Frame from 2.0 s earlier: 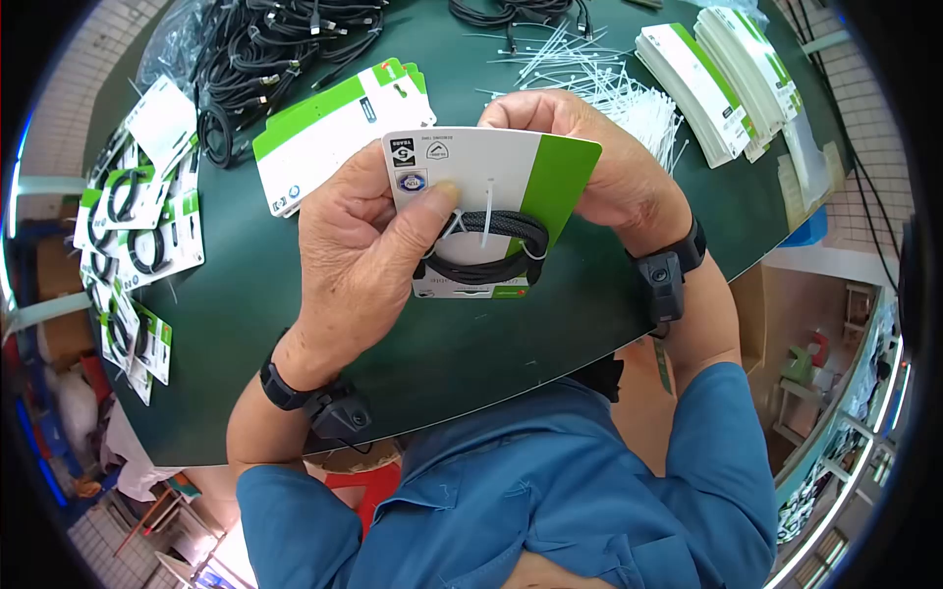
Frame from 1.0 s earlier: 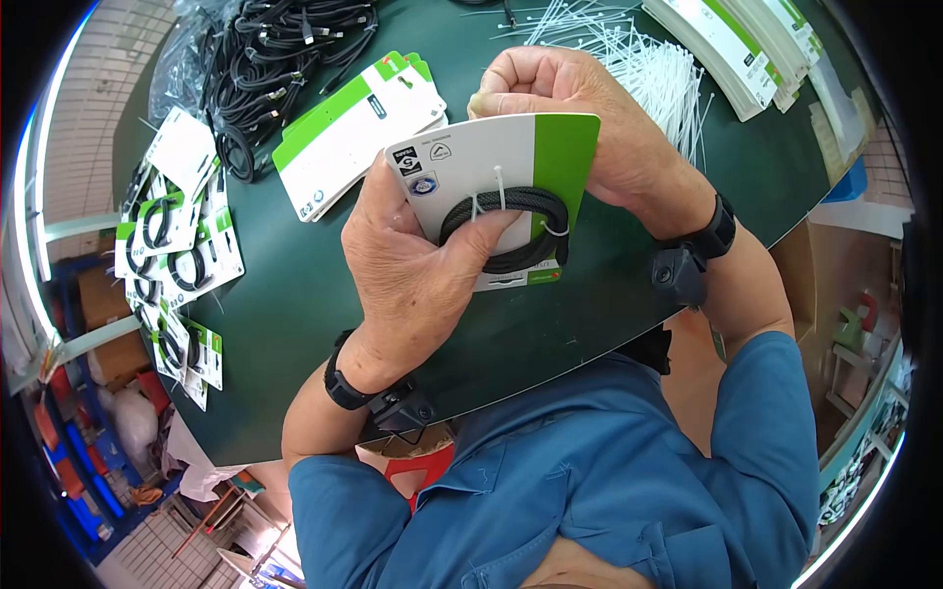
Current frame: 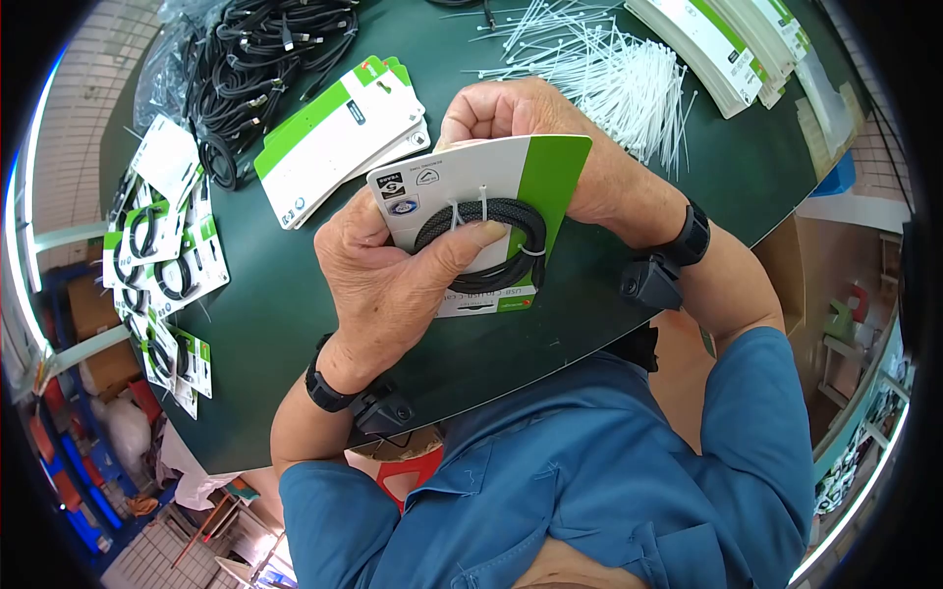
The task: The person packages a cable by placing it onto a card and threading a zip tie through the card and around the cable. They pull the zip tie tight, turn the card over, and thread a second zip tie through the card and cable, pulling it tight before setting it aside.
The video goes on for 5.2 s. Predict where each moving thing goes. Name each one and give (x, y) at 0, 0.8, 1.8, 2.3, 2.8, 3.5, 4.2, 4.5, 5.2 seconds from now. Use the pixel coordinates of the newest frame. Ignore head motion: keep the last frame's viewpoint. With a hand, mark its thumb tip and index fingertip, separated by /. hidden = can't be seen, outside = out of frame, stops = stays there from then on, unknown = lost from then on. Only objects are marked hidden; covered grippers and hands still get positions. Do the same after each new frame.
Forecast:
green and white card with zip-tied cable: (479, 225) (501, 235) (430, 214) (435, 178) (435, 159) (438, 154) (105, 323) (145, 339) (161, 328)
left hand: (491, 229)/(458, 184) (512, 240)/(475, 194) (392, 156)/(388, 125) (400, 146)/(393, 112) (407, 153)/(411, 117) (417, 170)/(441, 132) (87, 351)/(91, 320) (139, 360)/(144, 339) (152, 271)/(156, 247)
right hand: (441, 174)/(456, 162) (473, 95)/(474, 110) (437, 167)/(428, 147) (440, 129)/(430, 112) (455, 176)/(429, 118) (476, 98)/(440, 87) (469, 136)/(440, 125) (458, 164)/(441, 154) (469, 150)/(465, 144)

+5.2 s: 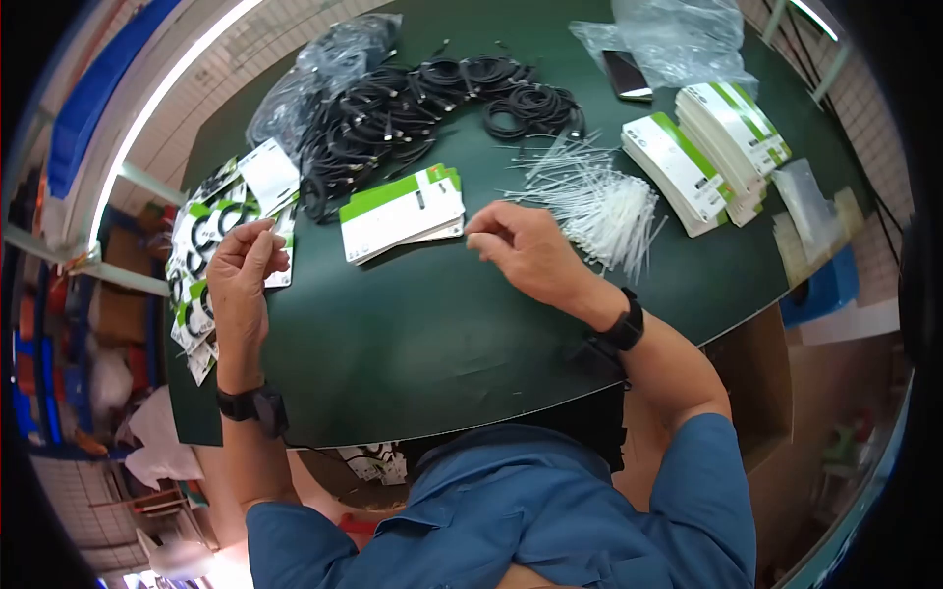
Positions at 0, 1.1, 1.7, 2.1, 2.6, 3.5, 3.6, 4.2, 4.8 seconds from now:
coiled black cable: hidden (508, 69) (486, 207) (465, 232) (465, 215) (459, 208) (460, 210) (455, 232) (462, 246)
left hand: (265, 234)/(270, 224) (524, 70)/(520, 79) (472, 235)/(492, 211) (470, 240)/(448, 245) (454, 202)/(447, 187) (393, 187)/(435, 167) (393, 181)/(437, 163) (456, 225)/(463, 190) (449, 241)/(472, 221)
right hand: (479, 235)/(479, 232) (499, 210)/(499, 205) (539, 159)/(493, 186) (495, 218)/(475, 210) (493, 207)/(478, 205) (517, 173)/(483, 174) (520, 175)/(482, 177) (482, 212)/(475, 244) (468, 250)/(480, 275)

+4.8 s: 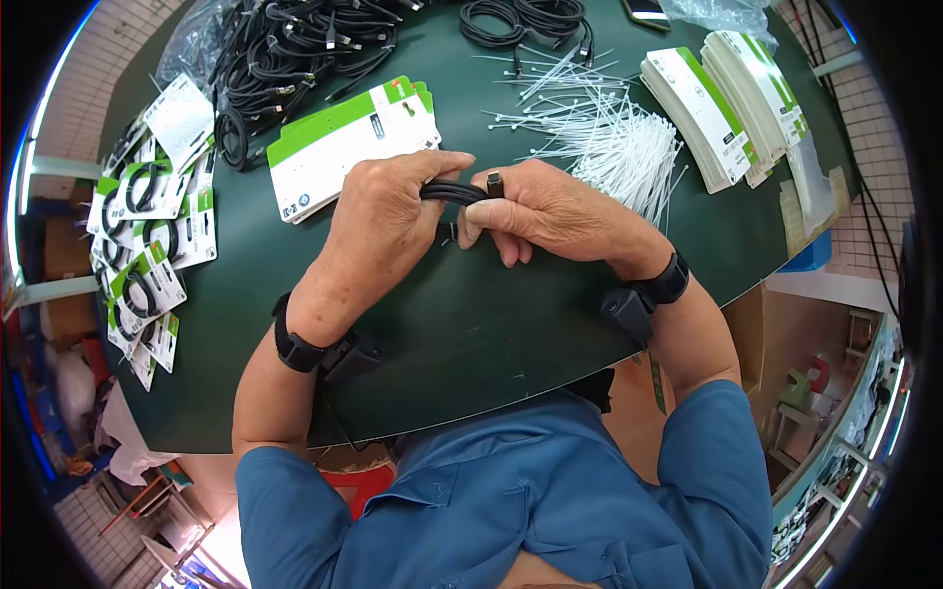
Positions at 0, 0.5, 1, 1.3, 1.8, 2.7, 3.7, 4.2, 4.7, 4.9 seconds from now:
coiled black cable: (449, 197) (447, 198) (494, 143) (502, 181) (465, 148) (480, 176) (475, 158) (492, 133) (511, 105) (535, 71)
green and white backing card: (349, 147) (349, 147) (349, 147) (349, 147) (349, 147) (349, 147) (349, 147) (353, 138) (345, 102) (384, 116)
left hand: (428, 188)/(463, 159) (424, 193)/(459, 164) (450, 184)/(428, 65) (507, 211)/(499, 110) (501, 214)/(503, 192) (484, 234)/(497, 228) (427, 222)/(436, 193) (336, 204)/(324, 113) (309, 130)/(319, 108) (319, 152)/(342, 121)
right hand: (466, 208)/(476, 237) (476, 221)/(475, 249) (514, 144)/(491, 177) (481, 174)/(476, 202) (510, 162)/(480, 125) (506, 237)/(491, 200) (496, 221)/(490, 194) (505, 190)/(505, 161) (524, 154)/(516, 128) (548, 137)/(542, 100)

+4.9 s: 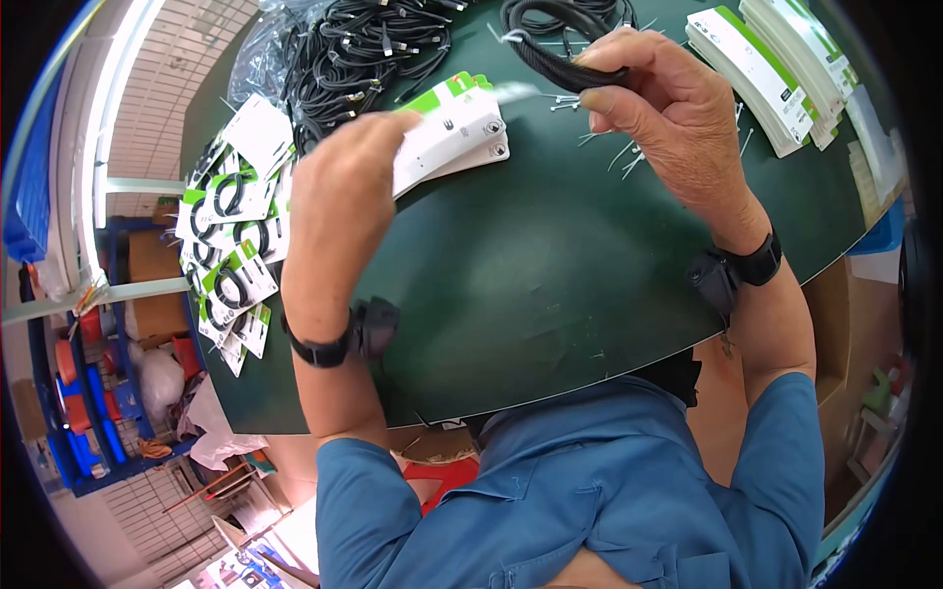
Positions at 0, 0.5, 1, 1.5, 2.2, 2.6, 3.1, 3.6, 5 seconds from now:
coiled black cable: (561, 43) (507, 97) (517, 97) (499, 162) (470, 189) (471, 195) (453, 175) (431, 167) (516, 231)
green and white backing card: (442, 106) (495, 183) (495, 189) (500, 189) (471, 199) (475, 213) (469, 189) (458, 180) (509, 231)
left hand: (385, 142)/(403, 114) (479, 192)/(488, 171) (427, 161)/(536, 214) (498, 221)/(523, 201) (475, 187)/(495, 194) (468, 190)/(488, 197) (448, 181)/(453, 176) (427, 175)/(428, 162) (492, 254)/(487, 226)
right hand: (589, 103)/(575, 68) (520, 150)/(521, 123) (528, 153)/(531, 128) (540, 208)/(527, 182) (511, 238)/(498, 213) (511, 240)/(492, 213) (534, 156)/(518, 128) (620, 104)/(620, 100) (611, 67)/(613, 63)

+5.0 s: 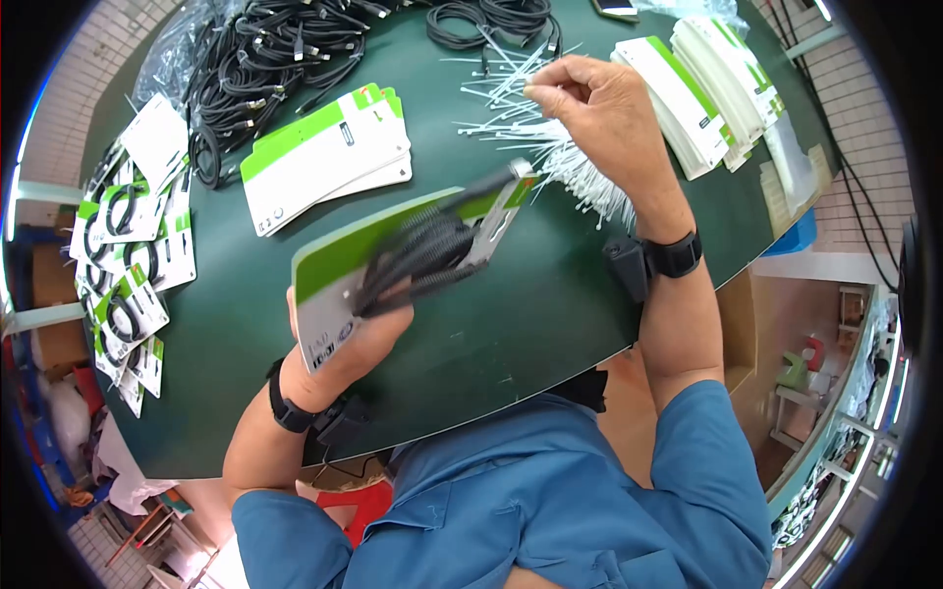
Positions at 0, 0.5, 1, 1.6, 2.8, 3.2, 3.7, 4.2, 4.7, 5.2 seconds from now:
coiled black cable: (417, 258) (510, 321) (539, 348) (536, 341) hidden hidden hidden hidden hidden (323, 188)
green and white backing card: (410, 258) (466, 319) (478, 335) (470, 331) (496, 360) (496, 361) (495, 359) (492, 358) (476, 344) (348, 187)
white zip tie: (520, 85) (524, 93) (503, 129) (485, 142) (471, 237) (476, 240) (472, 242) (465, 264) (471, 227) (363, 260)
left hand: (391, 283)/(386, 253) (444, 317)/(459, 269) (444, 342)/(463, 295) (438, 334)/(459, 288) (438, 364)/(481, 336) (437, 366)/(480, 338) (436, 364)/(474, 331) (438, 361)/(471, 328) (448, 340)/(470, 295) (327, 193)/(320, 179)
right hand: (535, 90)/(537, 86) (529, 86)/(531, 83) (500, 123)/(474, 107) (481, 129)/(477, 143) (460, 267)/(476, 217) (462, 274)/(464, 237) (461, 267)/(469, 236) (456, 287)/(465, 261) (456, 248)/(450, 202) (422, 253)/(414, 246)

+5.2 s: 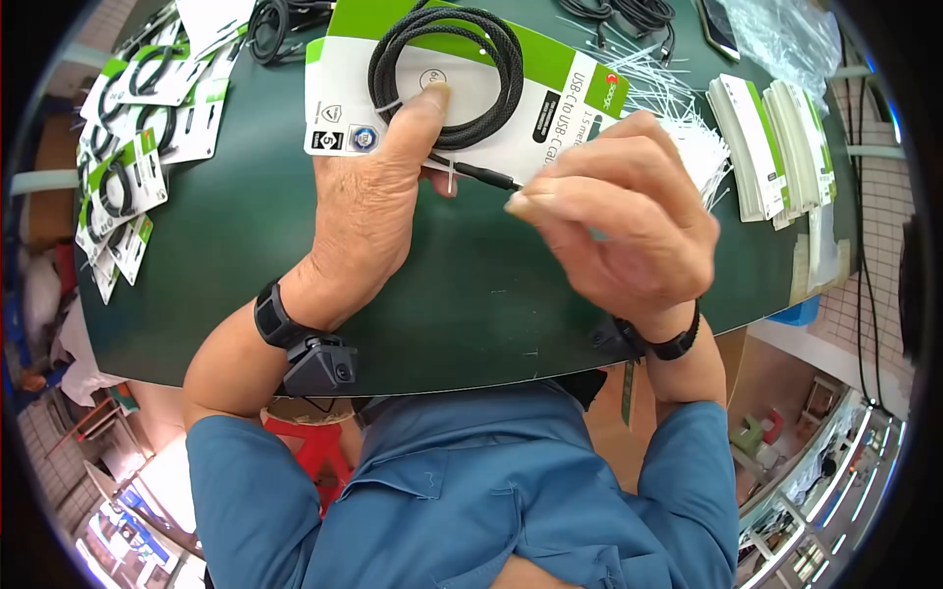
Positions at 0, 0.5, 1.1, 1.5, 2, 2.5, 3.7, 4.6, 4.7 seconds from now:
coiled black cable: (446, 77) (443, 80) (450, 89) (467, 98) (459, 88) (467, 91) (479, 69) (487, 83) (492, 91)
green and white backing card: (464, 91) (439, 95) (449, 108) (460, 108) (459, 96) (462, 97) (465, 74) (475, 87) (480, 93)
white zip tie: (451, 177) (443, 172) (451, 184) (448, 190) (455, 227) (485, 208) (478, 242) (468, 241) (504, 210)
left hand: (442, 87)/(429, 72) (432, 86)/(412, 62) (444, 98)/(435, 78) (463, 123)/(444, 85) (460, 107)/(437, 86) (464, 115)/(437, 77) (468, 82)/(450, 65) (466, 120)/(443, 87) (482, 133)/(455, 104)
right hand: (535, 190)/(556, 177) (501, 232)/(489, 214) (499, 174)/(492, 171) (478, 196)/(477, 183) (473, 221)/(476, 212) (489, 187)/(495, 169) (478, 237)/(501, 236) (476, 216)/(488, 210) (495, 180)/(515, 163)

